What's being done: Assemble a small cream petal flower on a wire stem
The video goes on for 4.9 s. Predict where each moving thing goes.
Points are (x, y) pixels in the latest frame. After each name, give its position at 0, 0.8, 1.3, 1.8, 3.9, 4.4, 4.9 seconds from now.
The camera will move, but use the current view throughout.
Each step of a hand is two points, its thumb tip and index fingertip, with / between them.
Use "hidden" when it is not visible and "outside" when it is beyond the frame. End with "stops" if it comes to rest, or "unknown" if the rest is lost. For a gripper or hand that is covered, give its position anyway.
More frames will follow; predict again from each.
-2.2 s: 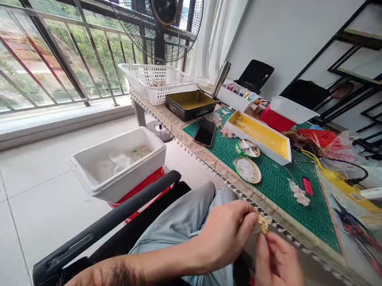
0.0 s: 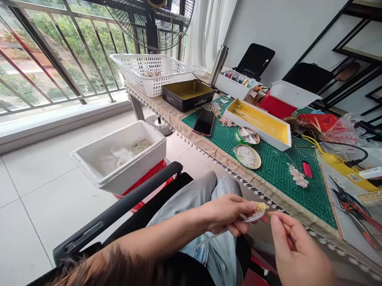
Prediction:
small cream petal flower on a wire stem: (261, 207) (266, 208) (270, 214) (274, 218) (266, 211) (262, 206) (262, 206)
left hand: (262, 204)/(273, 226) (263, 206)/(262, 222) (263, 211)/(262, 227) (266, 214)/(263, 230) (260, 211)/(261, 215) (257, 204)/(259, 213) (257, 205)/(256, 211)
right hand: (274, 217)/(272, 214) (272, 217)/(270, 218) (269, 226)/(271, 226) (276, 229)/(275, 230) unknown

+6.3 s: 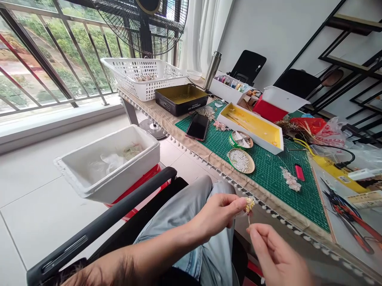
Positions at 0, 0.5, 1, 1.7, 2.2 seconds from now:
small cream petal flower on a wire stem: (249, 205) (255, 214) (256, 215) stops
left hand: (254, 197)/(257, 218) (253, 210)/(250, 225) stops
right hand: (251, 232)/(245, 234) (267, 218)/(262, 222) (255, 224)/(262, 213) (261, 225)/(261, 223) (260, 223)/(257, 219)

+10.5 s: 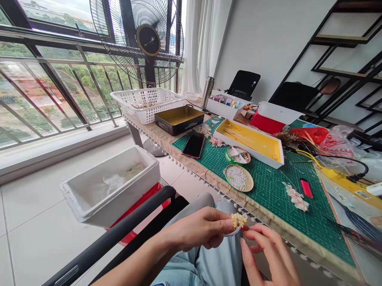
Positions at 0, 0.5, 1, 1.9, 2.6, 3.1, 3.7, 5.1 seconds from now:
small cream petal flower on a wire stem: (239, 220) (239, 222) (235, 218) (241, 219) (234, 215) (240, 222) (240, 230) (237, 222)
left hand: (241, 222)/(245, 239) (240, 229)/(238, 238) (244, 232)/(238, 246) (237, 227)/(237, 231) (233, 221)/(231, 223) (232, 221)/(233, 228) (238, 237)/(236, 241) (241, 224)/(235, 236)
right hand: (244, 243)/(242, 236) (244, 242)/(244, 236) (242, 235)/(239, 228) (247, 223)/(246, 222) (237, 232)/(236, 232) (262, 220)/(261, 216) (247, 228)/(237, 223) (280, 248)/(269, 245)

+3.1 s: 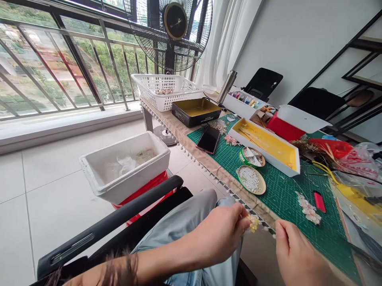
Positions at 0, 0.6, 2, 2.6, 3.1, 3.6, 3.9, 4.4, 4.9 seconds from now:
small cream petal flower on a wire stem: (253, 223) (255, 231) (255, 223) (250, 229) (254, 231) (252, 229) (252, 228) (246, 221) (247, 223)
left hand: (248, 221)/(248, 228) (253, 237)/(250, 241) (259, 226)/(250, 236) (245, 232)/(245, 237) (251, 231)/(245, 236) (257, 233)/(244, 235) (258, 236)/(245, 236) (252, 229)/(243, 231) (245, 225)/(240, 226)
right hand: (276, 226)/(273, 221) (262, 231)/(252, 224) (290, 255)/(277, 249) (254, 234)/(247, 223) (259, 240)/(252, 225) (256, 238)/(250, 216) (256, 233)/(250, 226) (253, 216)/(244, 215) (243, 231)/(235, 226)

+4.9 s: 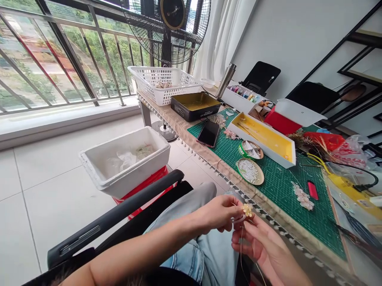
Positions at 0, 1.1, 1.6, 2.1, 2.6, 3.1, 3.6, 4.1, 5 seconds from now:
small cream petal flower on a wire stem: (248, 210) (255, 210) (255, 213) (245, 203) (244, 201) (245, 200) (240, 195) (242, 202) (258, 224)
left hand: (247, 212)/(242, 213) (253, 213)/(253, 213) (263, 212)/(249, 215) (245, 212)/(243, 213) (248, 211)/(242, 211) (249, 208)/(242, 211) (245, 200)/(238, 203) (248, 207)/(237, 207) (249, 218)/(246, 221)
right hand: (245, 217)/(237, 213) (259, 217)/(258, 213) (254, 222)/(256, 216) (250, 214)/(247, 216) (252, 216)/(248, 224) (252, 216)/(246, 220) (244, 212)/(238, 218) (248, 213)/(244, 218) (276, 218)/(266, 223)

